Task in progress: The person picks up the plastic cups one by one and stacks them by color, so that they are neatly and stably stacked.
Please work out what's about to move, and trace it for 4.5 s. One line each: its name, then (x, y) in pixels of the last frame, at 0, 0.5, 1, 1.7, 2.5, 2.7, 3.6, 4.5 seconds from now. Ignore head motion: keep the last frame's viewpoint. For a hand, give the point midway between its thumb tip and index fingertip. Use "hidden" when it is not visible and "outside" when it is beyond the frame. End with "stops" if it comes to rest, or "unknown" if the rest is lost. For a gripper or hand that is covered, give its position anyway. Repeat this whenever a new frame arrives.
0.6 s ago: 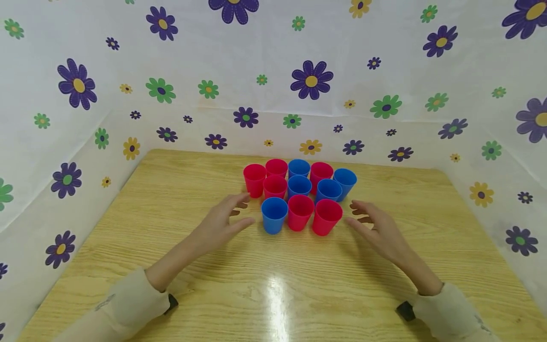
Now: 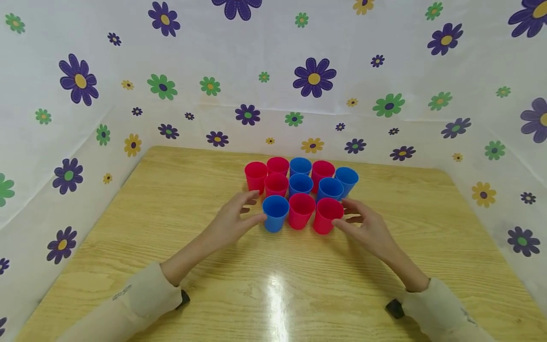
red plastic cup: (327, 216) (328, 215) (327, 215) (327, 217) (335, 222) (339, 223) (356, 228) (361, 225)
red plastic cup: (256, 177) (256, 177) (256, 178) (255, 177) (247, 184) (242, 188) (234, 205) (240, 196)
left hand: (265, 203) (259, 186) (255, 171) (258, 169) (250, 175) (245, 180) (238, 197) (245, 188)
right hand: (335, 208) (329, 209) (327, 210) (327, 211) (335, 215) (340, 218) (355, 222) (359, 220)

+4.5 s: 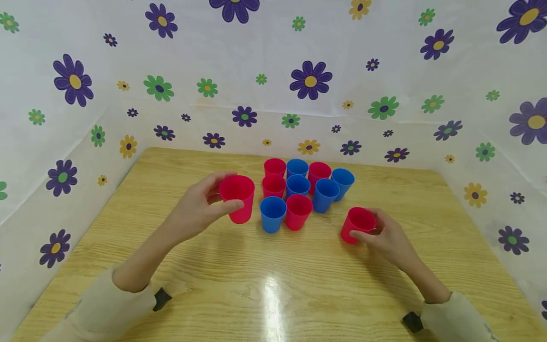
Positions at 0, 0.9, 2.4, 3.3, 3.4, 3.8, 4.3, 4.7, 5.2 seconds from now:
red plastic cup: (357, 225) (357, 225) (355, 229) (350, 234) (351, 234) (350, 235) (351, 235) (353, 231) (355, 227)
red plastic cup: (238, 198) (298, 205) (355, 198) (367, 205) (368, 206) (367, 209) (361, 215) stops
left hand: (243, 189) (303, 197) (356, 188) (369, 196) (370, 198) (370, 201) (369, 199) (358, 196) (332, 192)

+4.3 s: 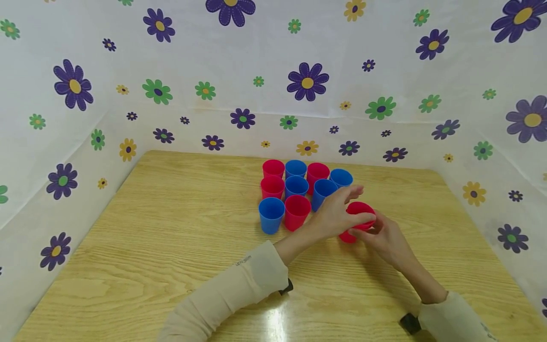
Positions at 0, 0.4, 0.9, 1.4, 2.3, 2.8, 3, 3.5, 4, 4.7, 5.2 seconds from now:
left hand: (367, 199) (356, 196) (330, 192) (307, 185) (259, 162) (263, 164) (265, 166) (271, 166) (271, 167) (265, 165) (266, 166)

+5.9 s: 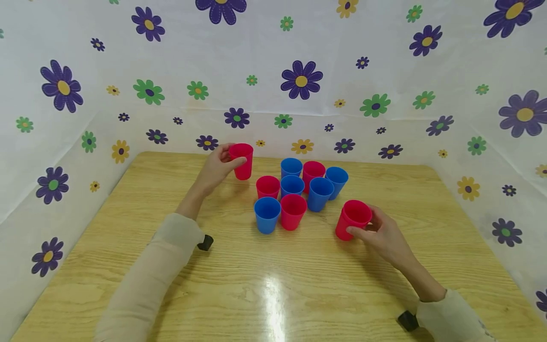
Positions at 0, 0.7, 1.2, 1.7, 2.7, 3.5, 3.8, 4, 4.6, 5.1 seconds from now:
red plastic cup: (242, 161) (250, 157) (276, 163) (307, 178) (356, 190) (359, 207) stops
left hand: (244, 152) (253, 148) (280, 156) (310, 170) (355, 181) (366, 190) (361, 189) (357, 188) (327, 174) (286, 166)

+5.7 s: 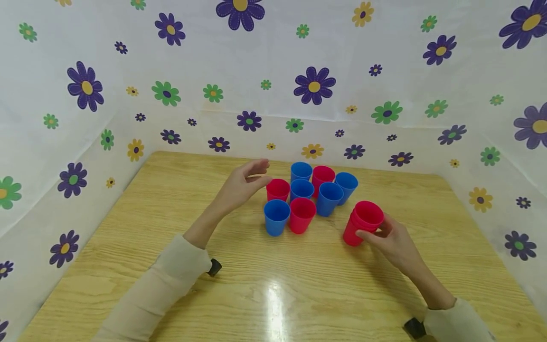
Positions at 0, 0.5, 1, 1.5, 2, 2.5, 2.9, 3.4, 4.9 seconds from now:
red plastic cup: (278, 190) (278, 190) (278, 190) (279, 189) (279, 188) (271, 186) (263, 183) (267, 175) (343, 190)
left hand: (272, 169) (269, 180) (270, 185) (277, 186) (279, 185) (273, 180) (266, 175) (269, 166) (345, 178)

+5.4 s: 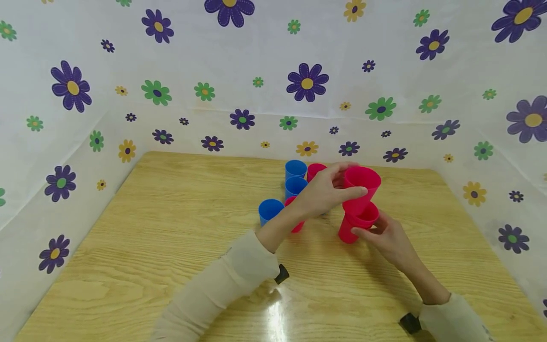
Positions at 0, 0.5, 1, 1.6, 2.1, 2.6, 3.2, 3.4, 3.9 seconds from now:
red plastic cup: (360, 188) (370, 191) (370, 196) (366, 206) stops
left hand: (360, 177) (370, 183) (371, 189) (351, 186) (327, 184) (303, 187) (295, 201) (296, 204) (298, 207)

